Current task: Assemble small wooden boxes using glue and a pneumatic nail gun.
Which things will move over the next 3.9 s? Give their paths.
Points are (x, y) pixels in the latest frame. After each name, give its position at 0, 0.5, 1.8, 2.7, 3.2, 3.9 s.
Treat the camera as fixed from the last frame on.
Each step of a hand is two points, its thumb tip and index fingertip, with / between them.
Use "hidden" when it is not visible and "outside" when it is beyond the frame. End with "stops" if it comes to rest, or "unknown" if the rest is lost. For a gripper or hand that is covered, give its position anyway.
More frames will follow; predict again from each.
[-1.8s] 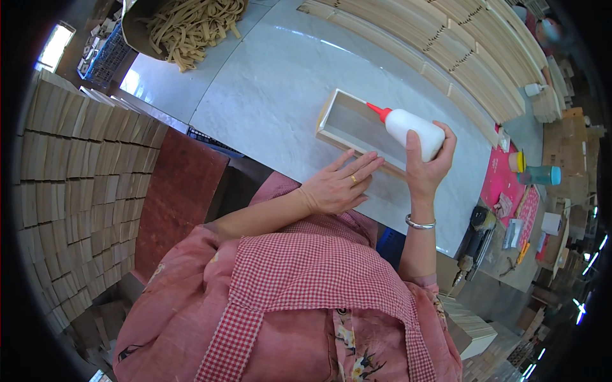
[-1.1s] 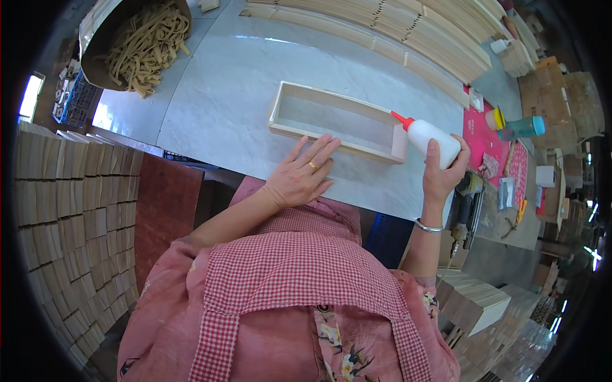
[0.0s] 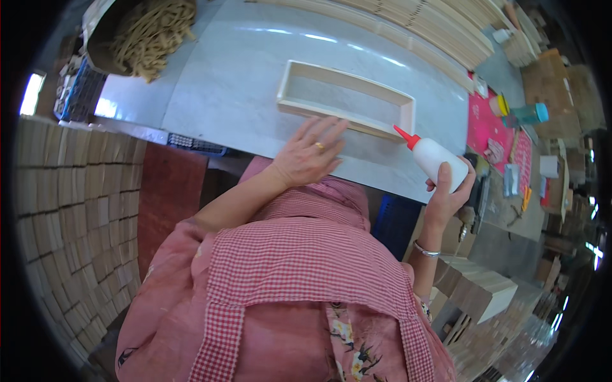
white glue bottle with red nozzle: (437, 160) (341, 117) (449, 170) (381, 97) (399, 94) (491, 122)
right hand: (437, 163)/(454, 156) (340, 119)/(364, 101) (456, 171)/(471, 166) (388, 97)/(406, 90) (402, 91)/(420, 85) (490, 124)/(498, 133)

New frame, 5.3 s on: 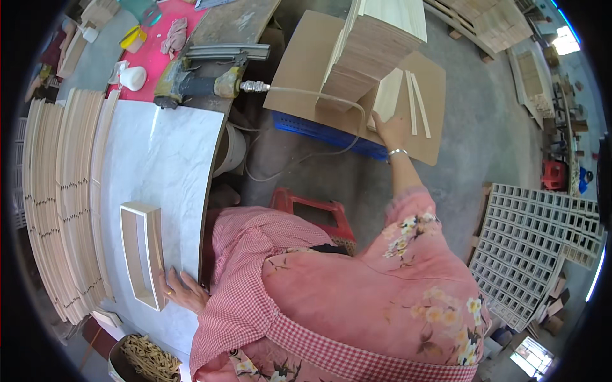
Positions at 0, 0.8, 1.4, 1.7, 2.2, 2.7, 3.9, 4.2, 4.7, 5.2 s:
wide thin wooden panel: (386, 96) (428, 100) (425, 106) (444, 114) (259, 20) (129, 164) (141, 257) stops
narrow wooden strip: (422, 105) (422, 105) (417, 91) (435, 109) hidden hidden (161, 121) stops
left hand: (182, 274)/(171, 269) (177, 278)/(165, 272) (178, 278)/(168, 273) (182, 279)/(171, 274) (194, 268)/(180, 265) (182, 283)/(159, 284) (166, 302)/(163, 302) stops
right hand: (378, 116)/(392, 122) (414, 127)/(430, 128) (413, 133)/(428, 132) (426, 132)/(438, 137) (301, 101)/(314, 78) (157, 141)/(159, 130) (127, 195)/(134, 188) (134, 198)/(139, 188) (142, 194)/(146, 187) (159, 197)/(158, 196)

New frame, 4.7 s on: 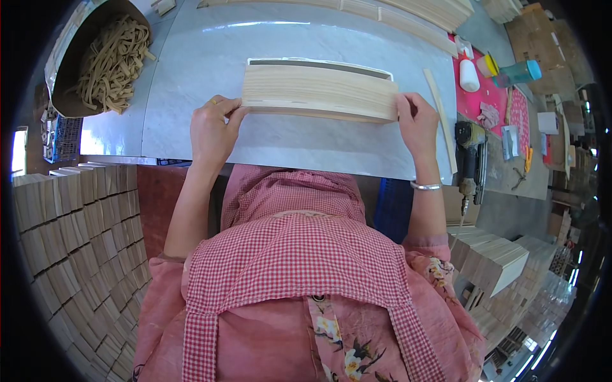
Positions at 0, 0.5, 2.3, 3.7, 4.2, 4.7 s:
yellow and black pneumatic nail gun: (469, 150) (469, 150) (486, 149) (451, 141) stops
right hand: (397, 101)/(400, 104) (398, 126)/(399, 125) (475, 167)/(477, 168) (435, 164)/(441, 158) (435, 164)/(440, 154) (436, 168)/(443, 162)

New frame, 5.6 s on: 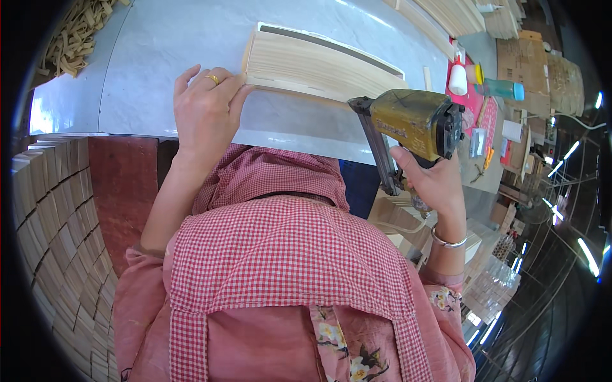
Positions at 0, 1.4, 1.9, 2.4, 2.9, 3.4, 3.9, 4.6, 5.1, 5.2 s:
rectangular wooden box frame: (323, 65) (323, 65) (323, 65) (276, 45) (289, 40) (287, 44) (287, 44) (293, 46) (299, 48) (301, 49)
wide thin wooden panel: (323, 67) (286, 54) (320, 65) (281, 46) (299, 36) (300, 40) (299, 39) (305, 42) (310, 44) (313, 45)
yellow and black pneumatic nail gun: (411, 127) (257, 83) (327, 147) (380, 121) (397, 181) (373, 182) (372, 178) (384, 184) (404, 169) (403, 164)
left hand: (243, 85)/(241, 77) (249, 84)/(250, 80) (250, 2)/(257, 11) (239, 124)/(257, 122) outside outside outside unknown
right hand: (394, 151)/(405, 136) (323, 122)/(340, 100) (336, 164)/(348, 153) (365, 128)/(371, 120) (381, 172)/(391, 164) (345, 193)/(365, 167) (342, 192)/(361, 166) (357, 189)/(374, 164) (391, 162)/(401, 144) (391, 160)/(400, 142)

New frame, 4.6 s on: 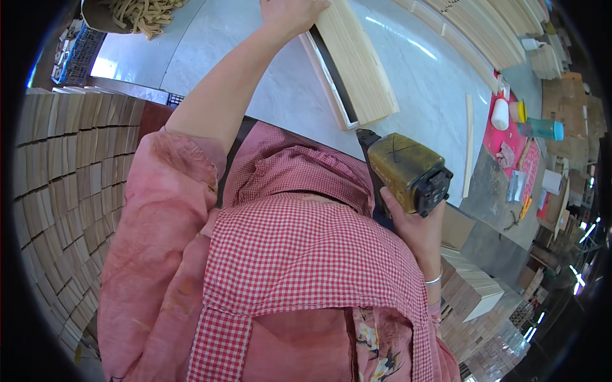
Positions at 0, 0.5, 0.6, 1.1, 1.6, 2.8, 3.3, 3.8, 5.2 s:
rectangular wooden box frame: (348, 63) (351, 65) (353, 65) (348, 67) (346, 60) (337, 85) (353, 89) stops
wide thin wooden panel: (359, 59) (363, 61) (365, 62) (361, 64) (356, 57) (342, 73) (357, 80) stops
narrow wooden strip: (470, 145) (470, 145) (470, 145) (470, 145) (470, 145) (476, 133) (331, 145) (347, 131) (350, 113)
yellow and black pneumatic nail gun: (405, 173) (432, 143) (432, 139) (430, 128) (499, 167) (492, 181) stops
right hand: (384, 194)/(405, 175) (420, 167)/(433, 154) (420, 165)/(432, 152) (421, 155)/(435, 143) (483, 181)/(494, 174) (471, 164)/(475, 161) (385, 168)/(384, 158) (417, 162)/(419, 155) (418, 148)/(421, 138)

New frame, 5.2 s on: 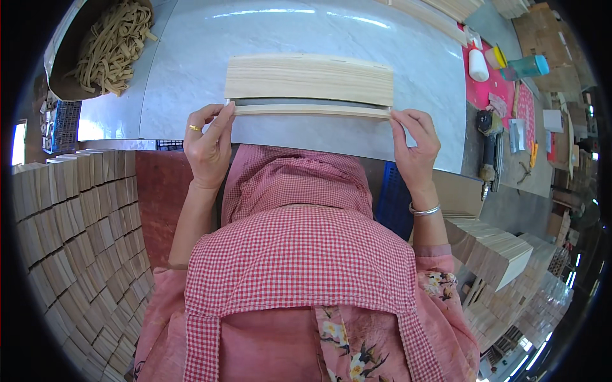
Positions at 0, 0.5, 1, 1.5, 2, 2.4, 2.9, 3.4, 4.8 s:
rectangular wooden box frame: (310, 86) (310, 86) (311, 89) (308, 88) (311, 88) (313, 81) (316, 60) (312, 58) (309, 55)
wide thin wooden panel: (310, 77) (310, 77) (311, 78) (308, 77) (312, 78) (317, 74) (323, 51) (319, 49) (315, 47)
narrow wooden strip: (311, 110) (310, 110) (309, 107) (311, 108) (304, 111) (293, 106) (287, 70) (283, 69) (282, 68)
left hand: (232, 118)/(233, 105) (234, 124)/(230, 108) (232, 117)/(224, 100) (233, 115)/(229, 102) (222, 110)/(221, 103) (214, 91)/(212, 91) (234, 20)/(234, 24) stops
right hand: (395, 124)/(393, 113) (392, 127)/(392, 116) (393, 124)/(396, 110) (392, 126)/(393, 109) (381, 130)/(389, 109) (372, 133)/(383, 108) (373, 109)/(382, 85) (371, 99)/(369, 83) (366, 102)/(367, 79)

